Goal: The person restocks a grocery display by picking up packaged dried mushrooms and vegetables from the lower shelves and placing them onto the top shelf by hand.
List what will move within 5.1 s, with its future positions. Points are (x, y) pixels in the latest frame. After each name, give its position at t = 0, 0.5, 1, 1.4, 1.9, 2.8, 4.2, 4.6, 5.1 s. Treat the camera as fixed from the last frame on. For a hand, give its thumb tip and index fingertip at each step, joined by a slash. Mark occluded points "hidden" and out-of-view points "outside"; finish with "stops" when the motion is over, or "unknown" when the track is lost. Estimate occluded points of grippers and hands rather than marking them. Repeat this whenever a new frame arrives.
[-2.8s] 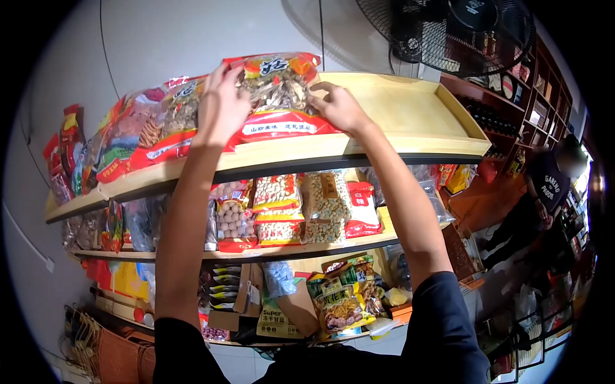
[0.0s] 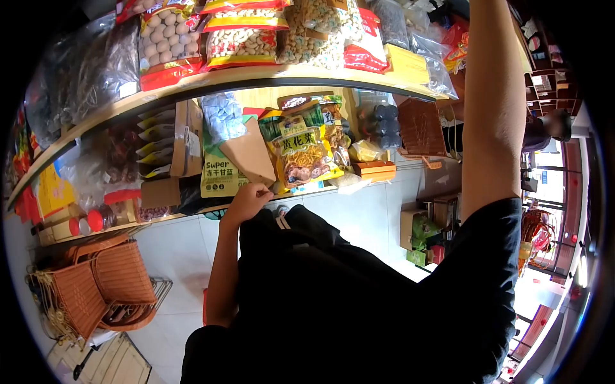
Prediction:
yellow and green bag of dried daylily: (301, 149) (301, 149) (302, 150) (297, 148) (294, 148) (328, 166) (433, 139) (479, 84) (502, 9)

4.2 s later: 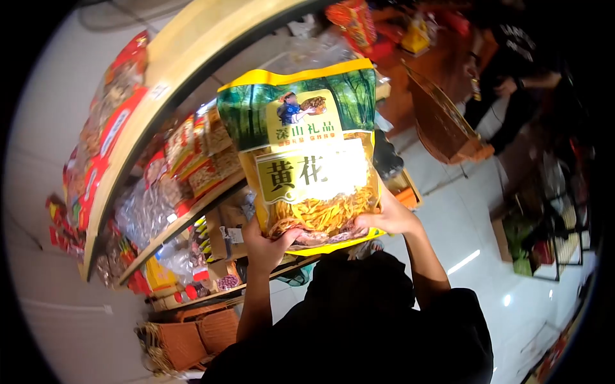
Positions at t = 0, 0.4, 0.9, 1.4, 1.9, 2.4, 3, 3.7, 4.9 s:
yellow and green bag of dried daylily: (306, 161) (207, 131) (177, 67) (173, 42) (172, 46) (174, 48) (168, 47) (171, 48) (157, 54)
left hand: (296, 229)/(280, 210) (182, 214)/(165, 192) (121, 96)/(131, 89) (128, 50)/(137, 51) (132, 49)/(128, 66) (133, 57)/(130, 67) (154, 70)/(149, 56) (148, 74)/(149, 62) unknown
right hand: (352, 224)/(354, 164) (274, 209)/(247, 132) (186, 55)/(191, 20) (176, 11)/(168, 5) (174, 19)/(170, 14) (178, 25)/(175, 15) (170, 44)/(173, 22) (173, 41)/(166, 25) unknown

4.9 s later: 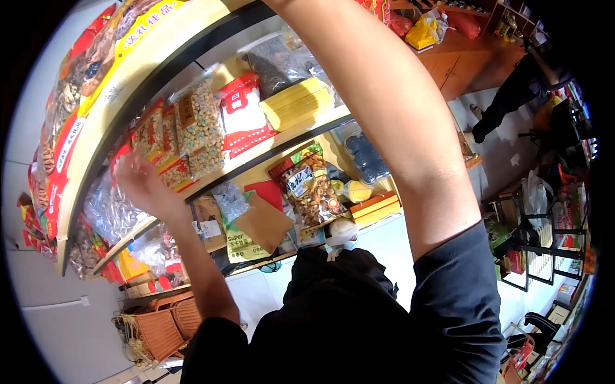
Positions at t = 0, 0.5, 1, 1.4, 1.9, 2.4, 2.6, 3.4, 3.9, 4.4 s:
brown and green bag of Agaricus blazei mushrooms: (307, 187) (307, 187) (307, 187) (305, 190) (311, 188) (306, 187) (304, 192) (294, 213) (306, 242) (282, 280)

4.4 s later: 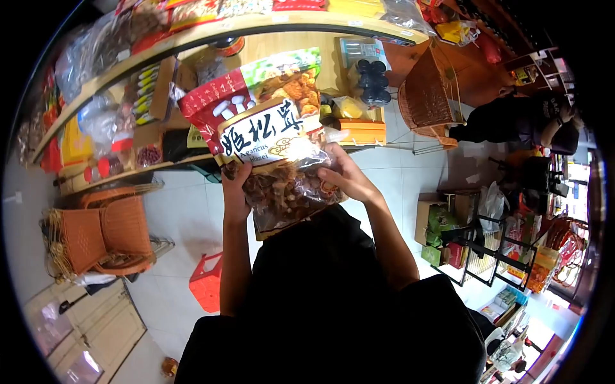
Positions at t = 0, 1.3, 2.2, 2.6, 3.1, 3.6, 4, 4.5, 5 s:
brown and green bag of Agaricus blazei mushrooms: (269, 144) (254, 148) (349, 101) (368, 82) (450, 2) hidden hidden hidden hidden
left hand: (249, 162)/(243, 149) (226, 197)/(228, 176) (309, 153)/(293, 135) (305, 147)/(288, 111) (461, 7)/outside unknown
right hand: (316, 170)/(318, 151) (343, 197)/(353, 193) (419, 154)/(411, 145) (442, 142)/(444, 141) (529, 74)/(523, 80) unknown

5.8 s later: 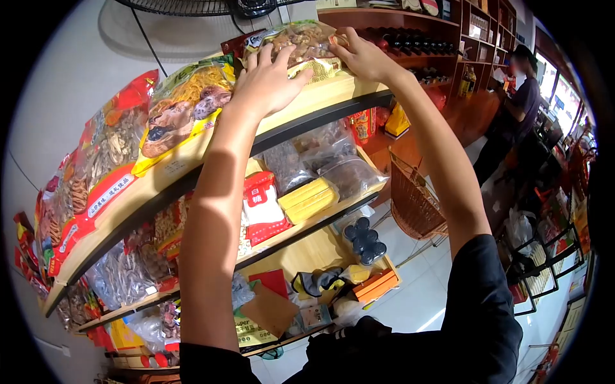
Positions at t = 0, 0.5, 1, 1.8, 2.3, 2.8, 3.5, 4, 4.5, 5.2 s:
brown and green bag of Agaricus blazei mushrooms: (300, 48) (297, 49) (304, 49) (329, 46) (334, 45) (333, 48) (328, 49) (327, 48) (324, 48) (309, 48)
left hand: (308, 71)/(287, 43) (308, 73)/(290, 45) (307, 72)/(289, 45) (303, 61)/(284, 44) (299, 57)/(286, 47) (297, 56)/(283, 47) (287, 52)/(276, 54) (288, 54)/(280, 54) (274, 60)/(268, 58) (262, 47)/(245, 62)
right hand: (332, 46)/(340, 32) (329, 41)/(338, 30) (354, 39)/(345, 24) (373, 42)/(362, 20) (384, 52)/(366, 22) (372, 42)/(361, 27) (376, 56)/(352, 44) (369, 64)/(352, 47) (368, 62)/(354, 52) (339, 39)/(338, 30)

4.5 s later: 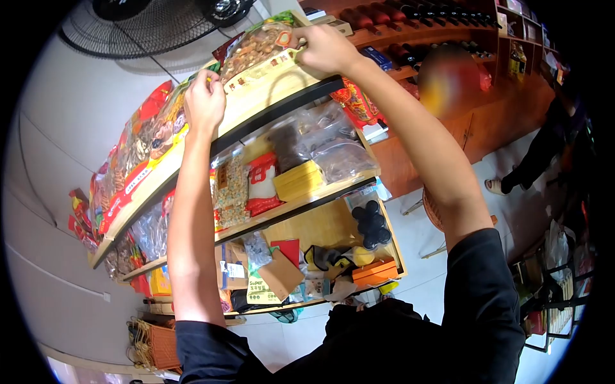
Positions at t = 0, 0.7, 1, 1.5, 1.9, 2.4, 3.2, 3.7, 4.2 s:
brown and green bag of Agaricus blazei mushrooms: (258, 54) (260, 50) (254, 56) (244, 49) (240, 49) (278, 115) (308, 287) (306, 289) (315, 238)
left hand: (216, 80)/(216, 76) (222, 62)/(221, 71) (225, 55)/(226, 64) (214, 47)/(209, 48) (204, 51)/(206, 52) (188, 151)/(183, 118) (287, 310)/(301, 303) (291, 293)/(297, 289) (295, 231)/(296, 229)
right hand: (305, 52)/(294, 45) (263, 42)/(279, 27) (269, 50)/(281, 32) (269, 37)/(275, 29) (277, 32)/(274, 24) (331, 181)/(327, 162) (330, 331)/(325, 331) (332, 298)/(329, 295) (327, 245)/(325, 240)

